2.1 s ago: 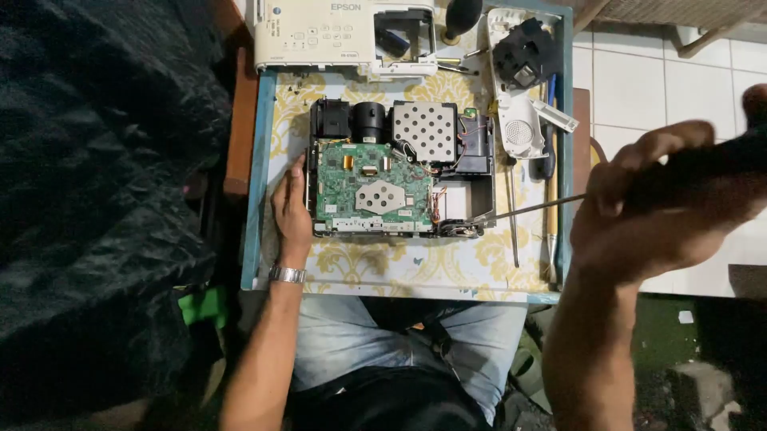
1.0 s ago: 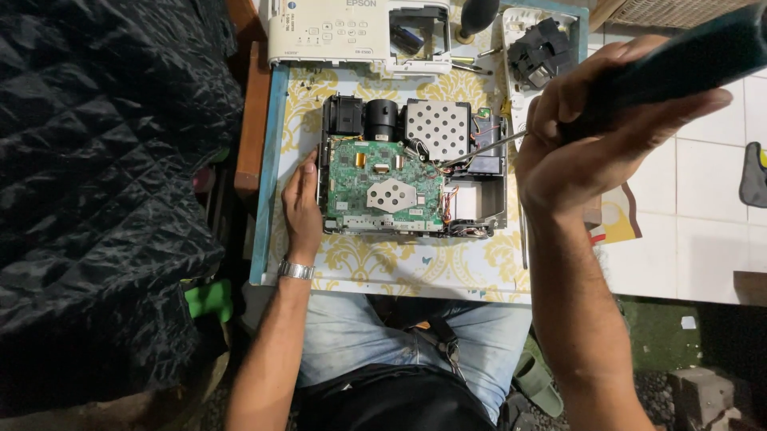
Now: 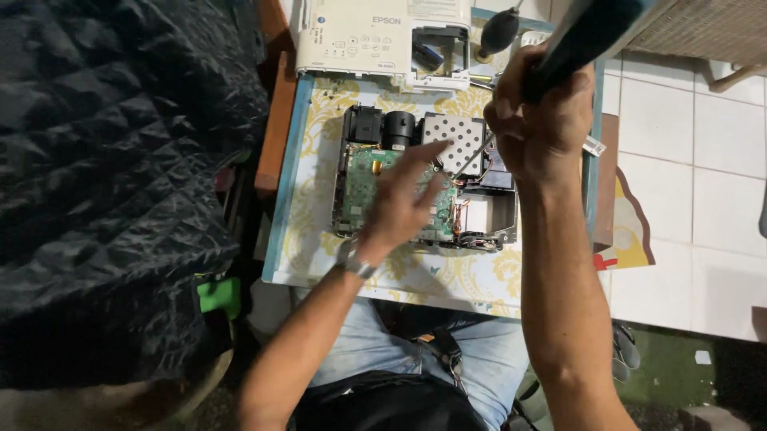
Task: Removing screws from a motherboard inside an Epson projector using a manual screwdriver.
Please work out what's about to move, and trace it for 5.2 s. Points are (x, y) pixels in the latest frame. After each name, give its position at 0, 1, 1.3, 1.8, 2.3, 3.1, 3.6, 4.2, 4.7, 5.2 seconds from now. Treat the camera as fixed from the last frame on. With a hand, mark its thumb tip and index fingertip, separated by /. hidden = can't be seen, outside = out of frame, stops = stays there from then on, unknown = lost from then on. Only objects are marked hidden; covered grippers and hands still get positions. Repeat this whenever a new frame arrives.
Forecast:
long screwdriver with dark green handle: (535, 86) (566, 96) (553, 95) (562, 87) (569, 83) (622, 63) (617, 82) (651, 86) (607, 93) (541, 76)
left hand: (445, 176)/(448, 143) (491, 161)/(491, 160) (490, 163)/(480, 161) (480, 162)/(484, 161) (475, 168)/(479, 166) (446, 169)/(463, 167) (464, 176)/(468, 178) (433, 139)/(444, 136) (337, 111)/(328, 107) (336, 93)/(343, 93)
right hand: (577, 83)/(530, 59) (604, 76)/(538, 100) (506, 121)/(515, 109) (504, 121)/(532, 83) (500, 129)/(515, 102) (544, 121)/(551, 83) (543, 134)/(551, 101) (561, 134)/(571, 97) (520, 135)/(531, 107) (478, 114)/(484, 90)

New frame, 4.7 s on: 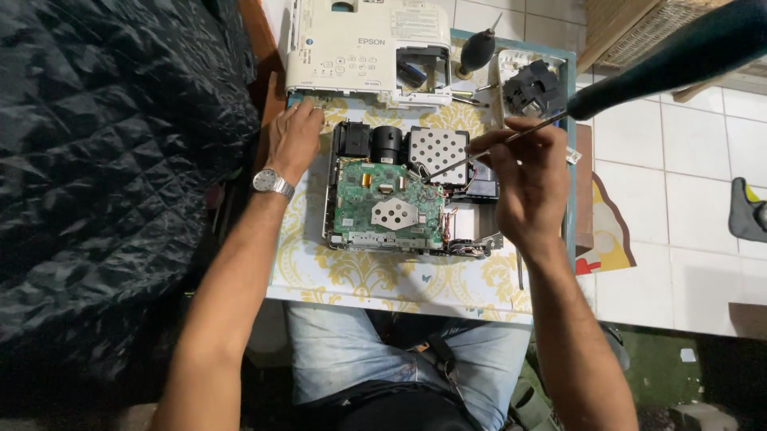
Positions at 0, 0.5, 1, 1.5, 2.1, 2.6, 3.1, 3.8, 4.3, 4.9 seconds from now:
long screwdriver with dark green handle: (573, 109) (514, 95) (503, 93) (493, 89) (468, 55) (453, 45) (451, 55) (436, 64) (446, 59) (468, 64)
left hand: (325, 129)/(316, 125) (325, 113)/(330, 112) (411, 159)/(423, 157) (408, 160)/(422, 157) (401, 155)/(419, 153) (418, 149)/(407, 156) (430, 144)/(431, 135) (439, 153)/(417, 148) (428, 159)/(413, 151) (405, 165)/(398, 167)
right hand: (498, 148)/(507, 123) (459, 130)/(463, 108) (455, 129)/(459, 104) (452, 127)/(452, 102) (497, 33)/outside (470, 45)/(445, 30) (409, 105)/(418, 87) (412, 111)/(412, 85) (421, 110)/(418, 73) (442, 115)/(438, 62)

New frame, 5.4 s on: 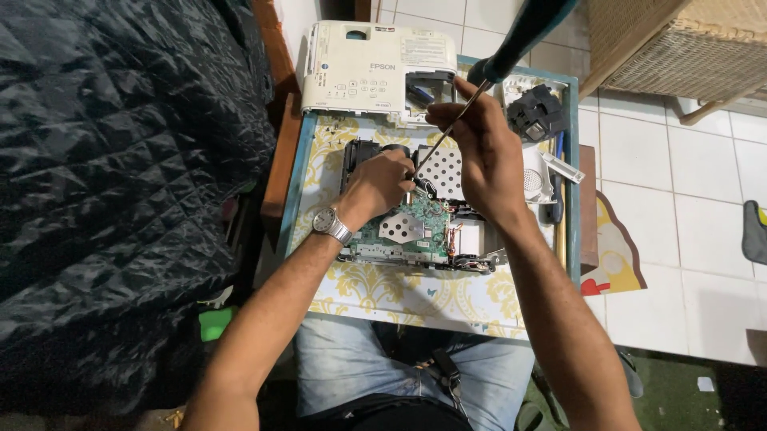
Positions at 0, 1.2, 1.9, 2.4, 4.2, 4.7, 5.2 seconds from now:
long screwdriver with dark green handle: (489, 79) (510, 93) (429, 112) (420, 110) hidden (346, 69) (372, 68)
left hand: (404, 179)/(400, 190) (332, 136)/(330, 133) (345, 186)/(350, 183) (336, 182)/(345, 177) (360, 152)/(357, 138) (362, 155)/(349, 149) (358, 161)/(349, 156)
right hand: (458, 124)/(459, 83) (457, 134)/(467, 116) (391, 136)/(398, 124) (385, 134)/(389, 123) unknown

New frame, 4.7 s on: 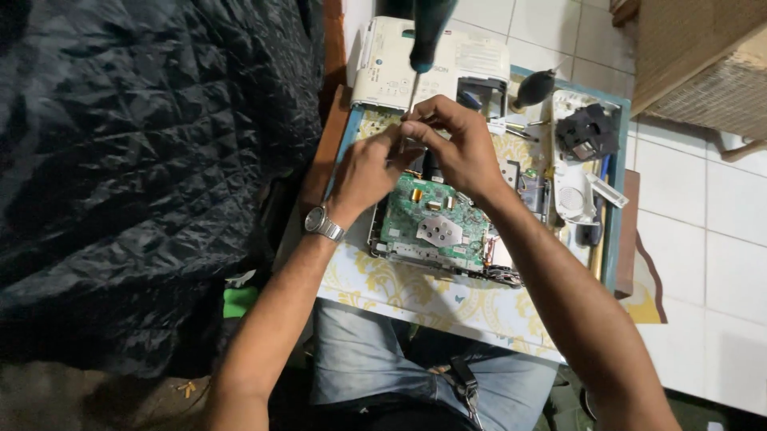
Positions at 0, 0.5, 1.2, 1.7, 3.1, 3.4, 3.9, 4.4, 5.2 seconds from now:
long screwdriver with dark green handle: (419, 67) (446, 68) (466, 81) (482, 82) (539, 111) (551, 119) (465, 167) (455, 183) (526, 193)
left hand: (417, 153)/(405, 147) (409, 159)/(401, 154) (381, 173)/(397, 153) (394, 174)/(395, 153) (367, 124)/(376, 122) (377, 162)/(392, 155) (400, 245)/(403, 240) (390, 248)/(398, 243) (361, 243)/(368, 234)
right hand: (402, 127)/(404, 122) (409, 130)/(407, 97) (430, 139)/(424, 86) (442, 140)/(439, 88) (467, 158)/(468, 112) (466, 173)/(469, 128) (444, 192)/(454, 149) (432, 190)/(491, 108) (546, 159)/(599, 138)

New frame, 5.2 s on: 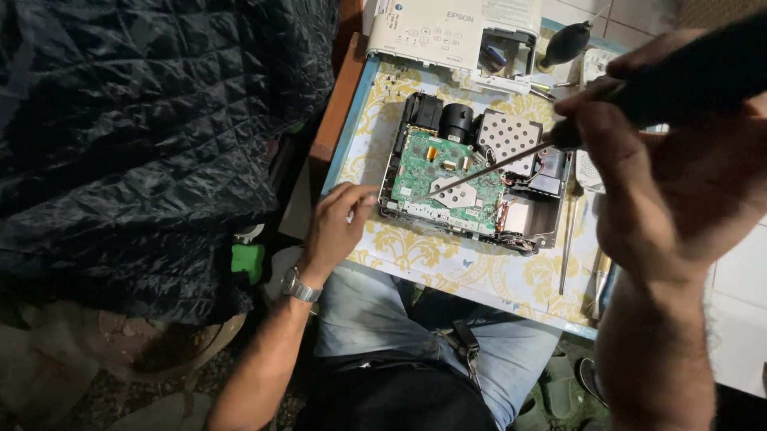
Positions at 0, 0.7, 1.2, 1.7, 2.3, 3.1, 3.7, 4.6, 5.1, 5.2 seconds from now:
long screwdriver with dark green handle: (561, 136) (477, 180) (470, 188) (453, 189) (424, 195) (435, 195) (432, 175) (443, 188) (447, 192) (450, 195)
left hand: (370, 199)/(378, 191) (402, 226)/(389, 195) (400, 221)/(389, 198) (399, 220)/(389, 198) (401, 225)/(407, 214) (407, 207)/(396, 215) (412, 208)/(409, 204) (418, 211)/(409, 209) (367, 221)/(380, 216) (371, 224)/(381, 221)
right hand: (587, 97)/(656, 70) (463, 186)/(527, 149) (453, 195)/(504, 167) (452, 211)/(468, 170) (423, 212)/(398, 178) (439, 199)/(399, 159) (419, 209)/(446, 137) (413, 206)/(418, 186) (424, 209)/(421, 181) (433, 208)/(425, 176)

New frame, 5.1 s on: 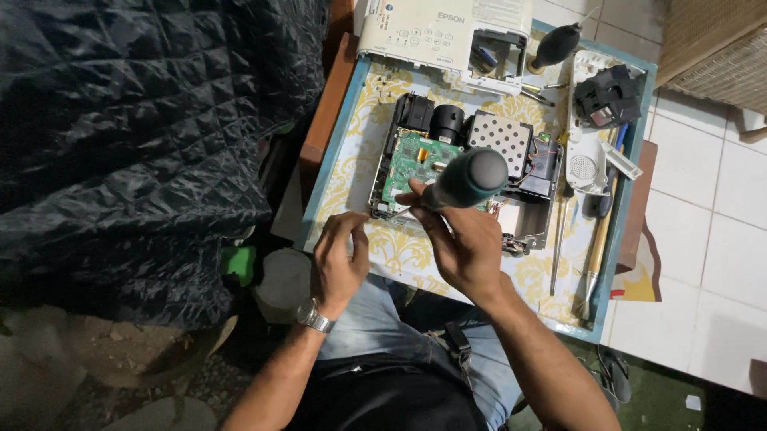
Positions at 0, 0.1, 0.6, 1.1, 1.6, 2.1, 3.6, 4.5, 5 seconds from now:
long screwdriver with dark green handle: (436, 195) (440, 198) (474, 206) (509, 208) (551, 223) (564, 223) (573, 227) (498, 219) (481, 200)
left hand: (358, 224)/(370, 219) (362, 227)/(371, 223) (389, 228)/(388, 225) (395, 229)/(393, 224) (389, 228)/(390, 227) (388, 226)/(395, 220) (387, 230)/(393, 235) (393, 242)/(393, 225) (390, 242)/(390, 224)
right hand: (414, 212)/(410, 184) (422, 211)/(414, 179) (452, 219)/(442, 186) (482, 223)/(475, 188) (516, 237)/(514, 202) (524, 234)/(525, 200) (528, 240)/(534, 207) (464, 227)/(459, 204) (451, 214)/(443, 189)

